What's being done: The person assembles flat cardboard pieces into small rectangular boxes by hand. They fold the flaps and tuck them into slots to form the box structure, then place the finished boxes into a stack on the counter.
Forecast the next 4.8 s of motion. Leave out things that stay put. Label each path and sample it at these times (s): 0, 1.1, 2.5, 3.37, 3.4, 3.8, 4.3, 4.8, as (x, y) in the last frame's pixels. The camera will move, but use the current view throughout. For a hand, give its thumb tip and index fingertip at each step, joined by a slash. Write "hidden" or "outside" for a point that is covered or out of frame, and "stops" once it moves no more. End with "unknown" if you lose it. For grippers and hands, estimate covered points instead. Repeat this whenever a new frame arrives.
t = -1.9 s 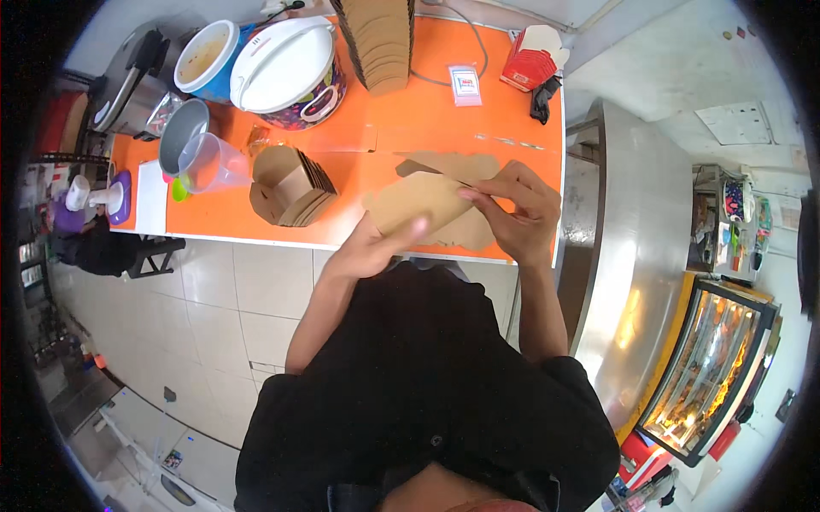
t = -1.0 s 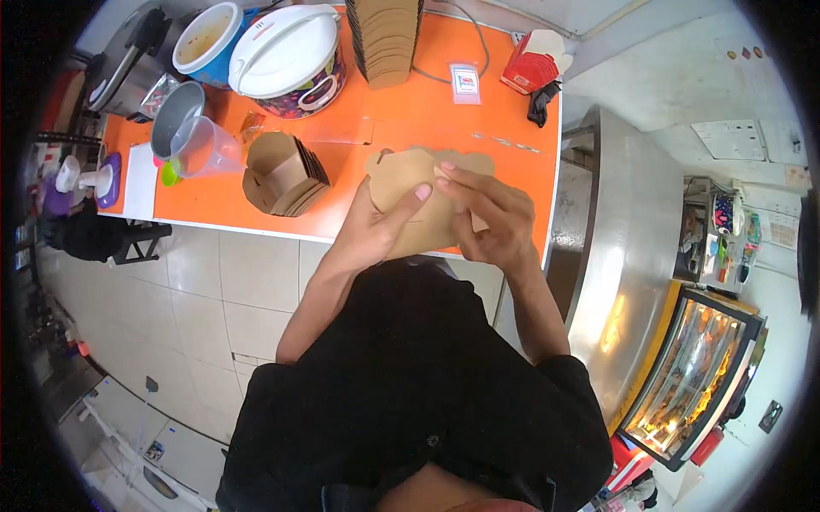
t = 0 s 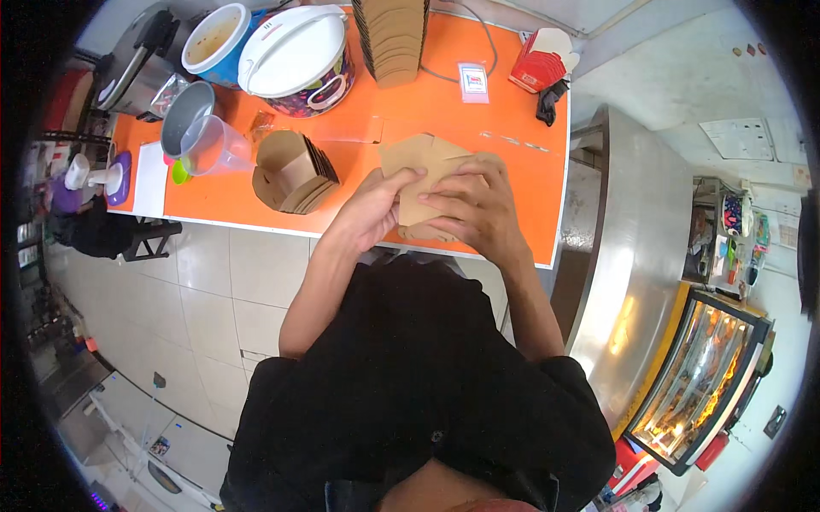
brown cardboard box: (423, 179) (410, 169) (272, 145) (295, 146) (294, 146) (305, 139) (284, 159) (283, 157)
short stack of brown cardboard boxes: (296, 173) (296, 173) (296, 173) (291, 195) (291, 195) (289, 191) (289, 201) (295, 200)
left hand: (420, 166)/(430, 165) (426, 196)/(440, 185) (248, 156)/(227, 140) (315, 206)/(268, 169) (314, 205)/(268, 169) (313, 204)/(268, 171) (297, 200)/(255, 166) (280, 173)/(247, 160)
right hand: (432, 227)/(424, 199) (432, 183)/(459, 168) (289, 177)/(279, 122) (307, 176)/(294, 122) (308, 176)/(293, 122) (318, 162)/(307, 116) (299, 183)/(288, 134) (307, 174)/(294, 125)

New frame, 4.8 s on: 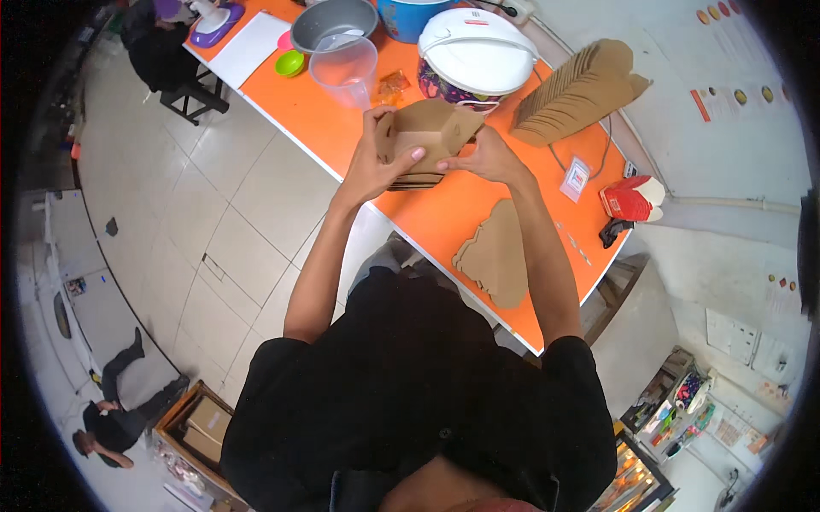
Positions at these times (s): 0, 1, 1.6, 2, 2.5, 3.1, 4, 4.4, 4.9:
brown cardboard box: (425, 136) (421, 140) (410, 151) (417, 148) (414, 150) (427, 161) (421, 165) (422, 147) (430, 149)
short stack of brown cardboard boxes: (415, 175) (415, 175) (415, 175) (415, 175) (415, 175) (421, 180) (420, 181) (433, 168) (452, 175)
brown cardboard box: (496, 253) (496, 253) (496, 253) (496, 253) (496, 253) (496, 253) (496, 253) (496, 253) (517, 254)
left hand: (423, 150)/(392, 111) (427, 167)/(385, 118) (378, 158)/(376, 134) (388, 136)/(389, 118) (402, 211)/(373, 127) (412, 202)/(404, 133) (410, 202)/(398, 140) (401, 195)/(394, 126) (382, 229)/(362, 216)
right hand: (438, 167)/(446, 114) (448, 146)/(447, 122) (443, 144)/(443, 123) (448, 146)/(453, 130) (421, 196)/(449, 128) (436, 196)/(433, 147) (433, 200)/(433, 143) (522, 236)/(543, 229) (552, 262)/(552, 264)

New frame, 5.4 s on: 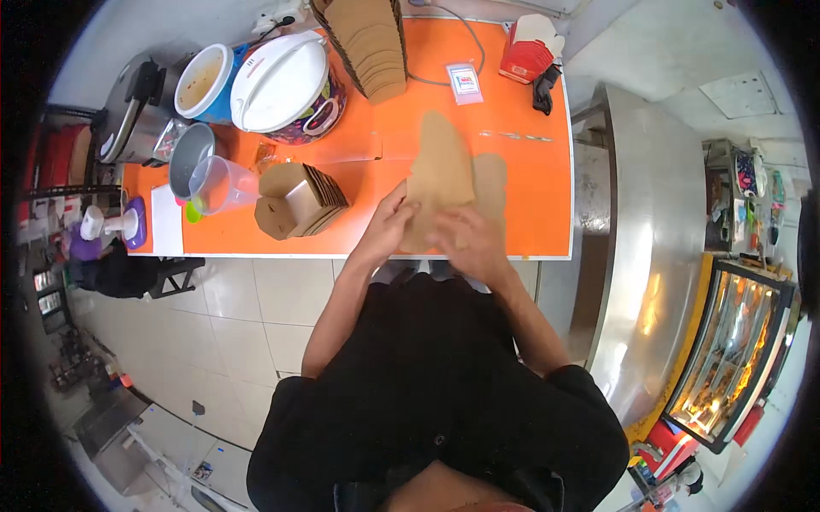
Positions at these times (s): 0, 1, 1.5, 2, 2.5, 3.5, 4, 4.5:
brown cardboard box: (439, 179) (435, 224) (422, 223) (432, 214) (416, 208) (420, 200) (431, 186) (439, 186)
left hand: (418, 207)/(428, 182) (382, 193)/(420, 183) (415, 193)/(411, 169) (442, 196)/(444, 178) (433, 202)/(431, 177) (427, 227)/(430, 198) (421, 191)/(436, 187) (417, 192)/(426, 193)
right hand: (432, 236)/(433, 215) (457, 190)/(464, 185) (444, 206)/(428, 186) (470, 188)/(460, 172) (456, 186)/(460, 174) (449, 179)/(470, 163) (427, 241)/(434, 194) (425, 222)/(437, 196)

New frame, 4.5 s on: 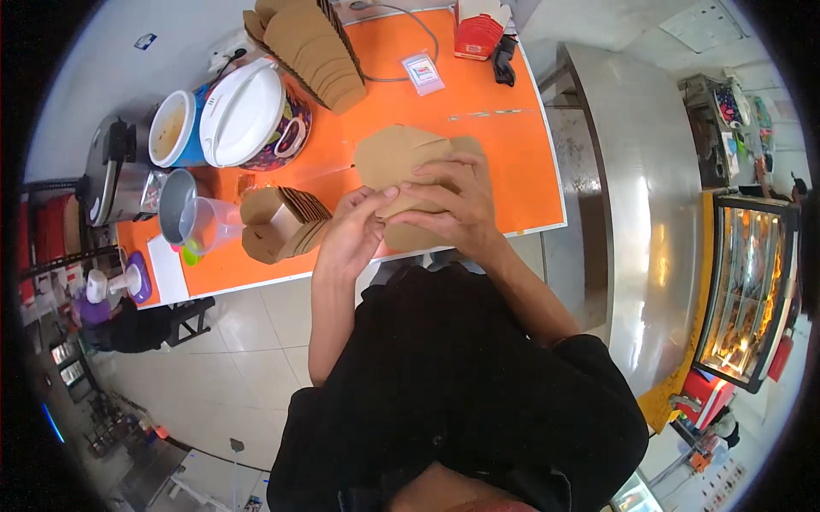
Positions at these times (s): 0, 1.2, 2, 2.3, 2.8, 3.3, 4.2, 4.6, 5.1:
brown cardboard box: (410, 179) (399, 164) (394, 184) (383, 183) (429, 182) (398, 180) (412, 209) (406, 201) (398, 184)
left hand: (389, 189)/(399, 189) (421, 205)/(417, 195) (397, 203)/(390, 174) (392, 189)/(375, 159) (397, 214)/(399, 182) (380, 184)/(400, 174) (388, 187)/(405, 187) (385, 193)/(401, 194) (355, 207)/(388, 191)
right hand: (405, 218)/(408, 189) (420, 192)/(427, 187) (419, 193)/(437, 186) (415, 198)/(430, 185) (427, 210)/(446, 138) (413, 237)/(405, 191) (411, 223)/(407, 202) (417, 217)/(407, 205) (436, 193)/(428, 180)

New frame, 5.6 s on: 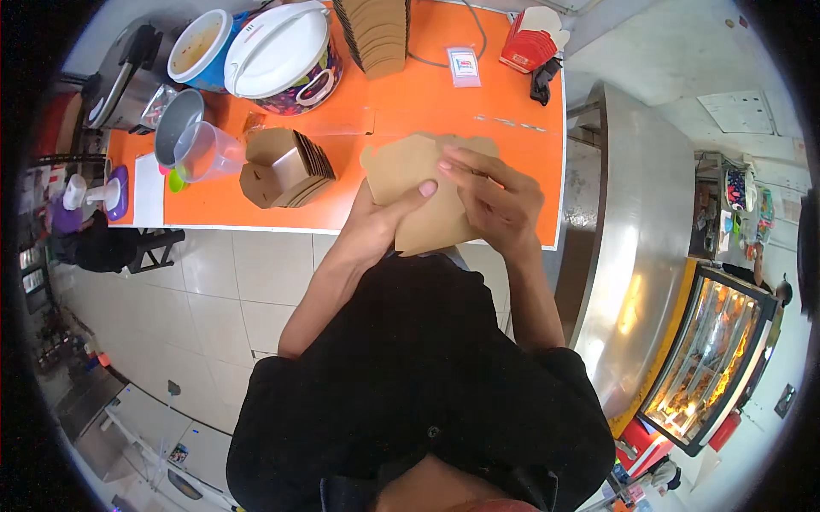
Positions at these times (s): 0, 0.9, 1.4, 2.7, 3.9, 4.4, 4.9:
brown cardboard box: (420, 192) (418, 181) (418, 175) (419, 191) (408, 158) (400, 166) (397, 188)
left hand: (428, 177)/(430, 156) (436, 182)/(435, 163) (432, 212)/(437, 176) (406, 160)/(420, 170) (413, 170)/(425, 156) (432, 195)/(436, 176) (422, 210)/(402, 169)
right hand: (461, 181)/(446, 167) (460, 172)/(463, 162) (449, 165)/(465, 156) (423, 234)/(420, 197) (434, 178)/(451, 175) (439, 184)/(455, 158) (401, 242)/(415, 140)

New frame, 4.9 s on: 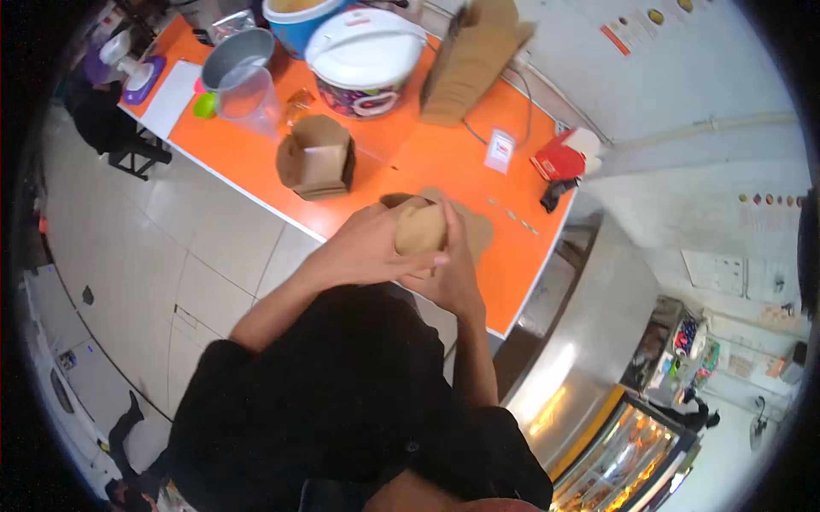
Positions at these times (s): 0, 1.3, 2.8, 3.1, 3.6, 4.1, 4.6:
brown cardboard box: (418, 230) (326, 146) (314, 150) stops
flat brown cardboard blank: (469, 230) (469, 230) (438, 243) (436, 240) (487, 234) (484, 251) (434, 294)
left hand: (432, 259)/(427, 216) (323, 193)/(300, 131) (288, 148)/(274, 126) (293, 164)/(278, 151) (458, 236)/(453, 237) (445, 248)/(458, 236) (424, 197)/(447, 220)
right hand: (393, 277)/(447, 197) (332, 188)/(345, 129) (478, 236)/(493, 235) (487, 233)/(491, 237) (485, 256)/(489, 249) (458, 260)/(479, 237) (432, 253)/(442, 243)

